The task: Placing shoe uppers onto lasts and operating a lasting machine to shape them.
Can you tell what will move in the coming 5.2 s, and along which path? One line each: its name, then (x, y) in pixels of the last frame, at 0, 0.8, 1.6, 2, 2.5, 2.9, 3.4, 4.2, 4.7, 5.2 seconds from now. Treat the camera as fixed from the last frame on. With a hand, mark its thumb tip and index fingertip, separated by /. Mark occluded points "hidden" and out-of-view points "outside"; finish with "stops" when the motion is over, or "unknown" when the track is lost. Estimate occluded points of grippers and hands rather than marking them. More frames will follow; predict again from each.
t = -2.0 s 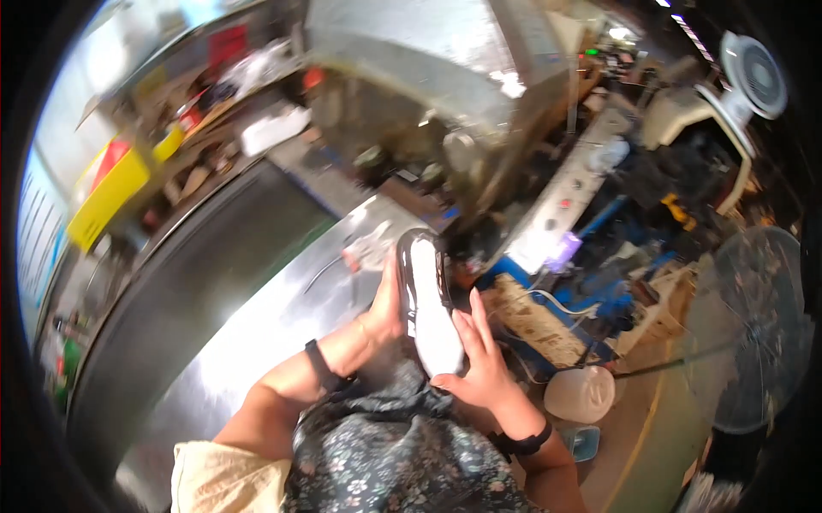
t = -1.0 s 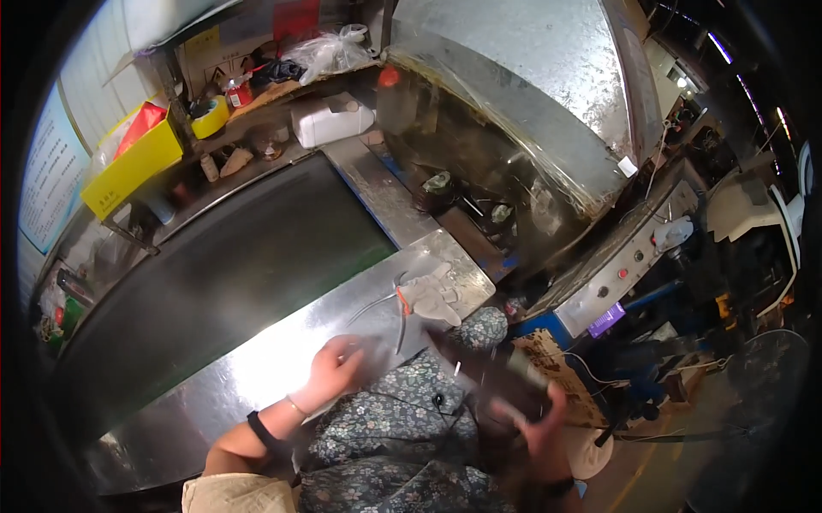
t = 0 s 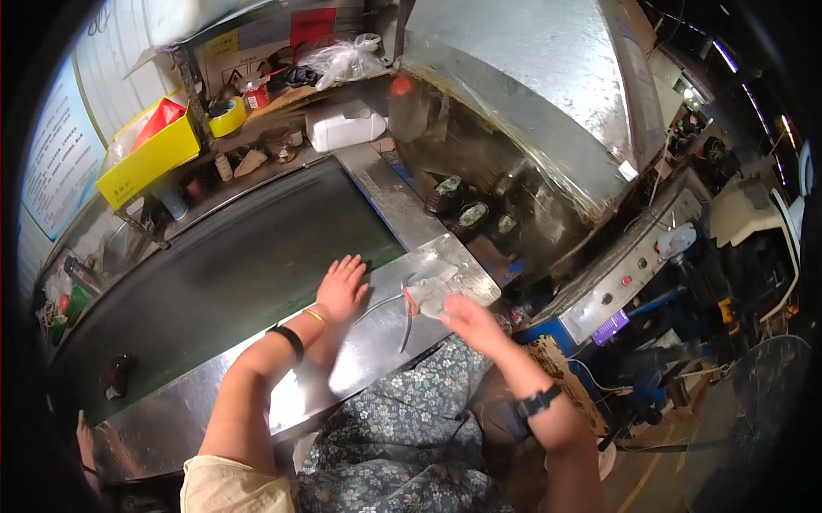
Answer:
dark brown shoe on last: (118, 376) (118, 376) (118, 376) (135, 355) (231, 310) (480, 432) (475, 442) (451, 417) (450, 414) (441, 404)
dark shoe on green last: (446, 192) (462, 179) stops
left hand: (367, 289)/(364, 269) (355, 297)/(348, 272) (316, 286)/(307, 260) (143, 366)/(145, 366) (220, 343)/(228, 344) (452, 361)/(457, 373) (479, 387)/(480, 363) (457, 376)/(461, 346) (458, 377)/(462, 350) (434, 344)/(431, 351)
right hand: (443, 318)/(446, 297) (448, 180)/(477, 177) (425, 395)/(421, 379) (416, 392)/(412, 379) (405, 351)/(407, 335) (482, 384)/(497, 365) (476, 392)/(481, 370) (483, 396)/(466, 391) (460, 387)/(476, 378) (453, 382)/(457, 369)

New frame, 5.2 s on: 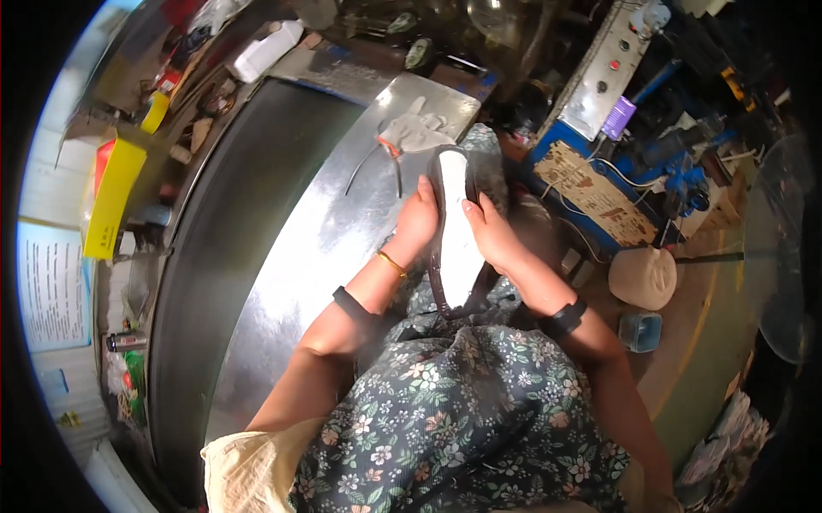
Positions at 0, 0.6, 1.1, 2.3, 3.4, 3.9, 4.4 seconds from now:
dark brown shoe on last: (456, 231) (442, 235) (441, 240) (740, 146) (733, 108) (738, 99) (742, 98)
left hand: (428, 176)/(432, 188) (414, 174)/(429, 171) (429, 164)/(432, 175) (456, 251)/(467, 237) (515, 231)/(529, 202) unknown
right hand: (464, 206)/(466, 194) (471, 194)/(473, 186) (447, 149)/(453, 151) (742, 134)/(746, 132) (714, 121)/(727, 108) (723, 110)/(735, 97) (728, 109)/(740, 98)

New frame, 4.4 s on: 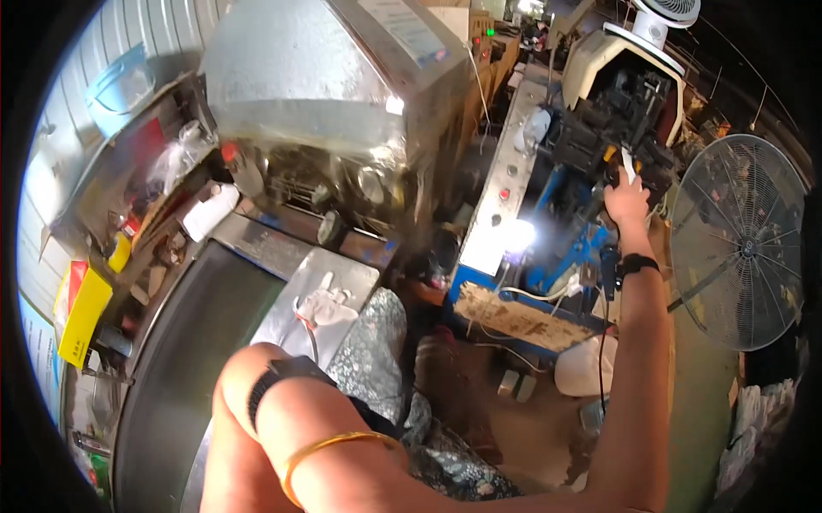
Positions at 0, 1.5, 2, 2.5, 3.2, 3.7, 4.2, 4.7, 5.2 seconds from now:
dark brown shoe on last: (625, 168) (627, 166) (625, 179) (581, 225) (355, 420) (358, 228) stops
left hand: outside (377, 315)/(393, 303) (371, 387)/(376, 372) (382, 365)/(383, 348) (304, 384)/(299, 367) (281, 384)/(272, 367) (281, 384)/(269, 368) (245, 445)/(234, 435) (245, 445)/(233, 434)
right hand: (612, 189)/(624, 169) (618, 179)/(628, 158) (615, 205)/(628, 180) (567, 277)/(593, 241) (385, 415)/(379, 406) (335, 273)/(342, 264) (357, 401)/(347, 395) stops

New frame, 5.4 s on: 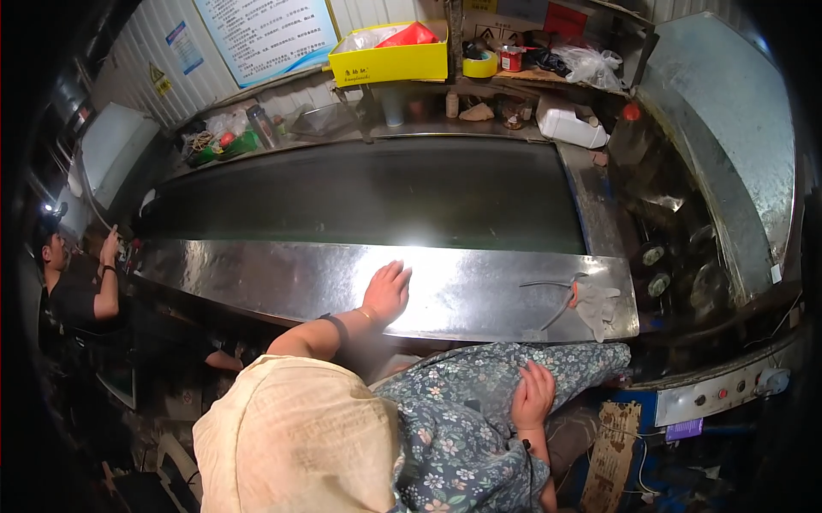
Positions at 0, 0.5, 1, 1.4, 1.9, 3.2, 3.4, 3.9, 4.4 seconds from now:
left hand: (404, 286)/(408, 270) (403, 285)/(407, 269) (421, 284)/(422, 265) outside unknown

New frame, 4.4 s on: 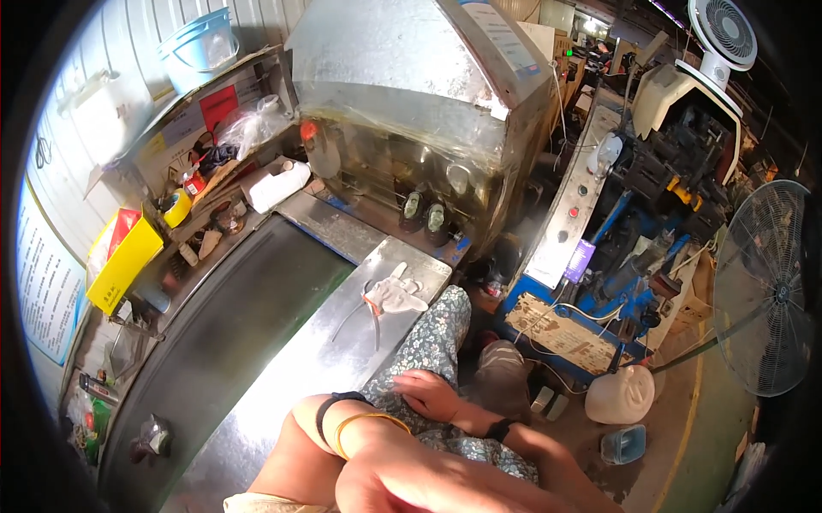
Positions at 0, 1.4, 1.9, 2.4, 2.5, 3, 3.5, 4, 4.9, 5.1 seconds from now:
dark brown shoe on last: (153, 437) (167, 408) (230, 376) (431, 396) (446, 395) (431, 388) (443, 373) (433, 390) (408, 382) (411, 383)
left hand: outside (179, 423)/(160, 419) (223, 420)/(243, 403) (442, 320)/(466, 335) (457, 320)/(475, 335) (456, 349)/(449, 314) (436, 333)/(430, 312) (433, 354)/(429, 334) (399, 359)/(385, 359) (396, 375)/(388, 355)
right hand: (406, 396)/(395, 388) (423, 388)/(411, 379) (389, 363)/(381, 348) (449, 351)/(457, 328) (463, 345)/(469, 326) (451, 326)/(450, 315) (456, 352)/(447, 344) (448, 362)/(444, 376) (412, 372)/(431, 349) (418, 378)/(435, 350)

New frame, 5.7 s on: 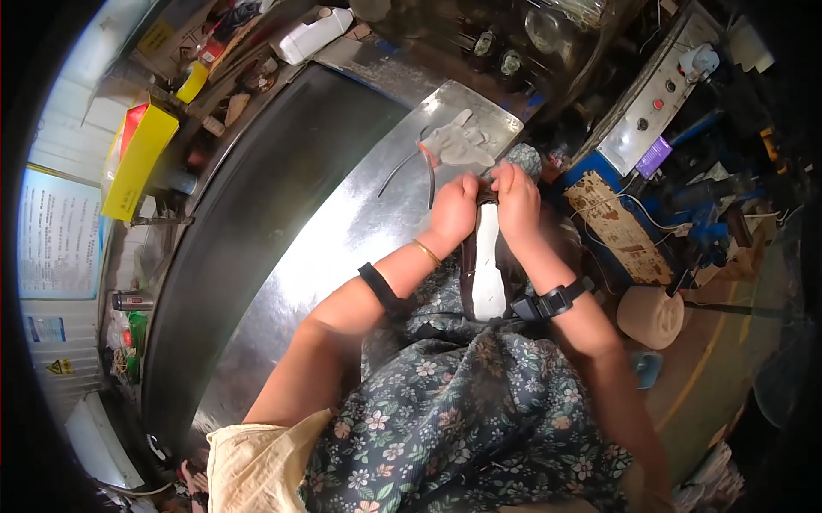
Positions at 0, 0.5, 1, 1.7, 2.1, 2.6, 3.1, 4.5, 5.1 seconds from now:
dark brown shoe on last: (485, 256) (503, 228) (774, 189) (761, 189) (763, 171) (769, 159) (773, 158) (774, 159) (772, 167)
left hand: (471, 181)/(479, 189) (465, 164)/(475, 167) (475, 283)/(485, 265) stops
right hand: (502, 166)/(498, 176) (515, 274)/(526, 229) (763, 198)/(775, 195) (740, 196)/(761, 186) (743, 183)/(761, 171) (753, 166)/(768, 156) (758, 165)/(772, 155) (764, 160)/(779, 157) (756, 174)/(776, 171)

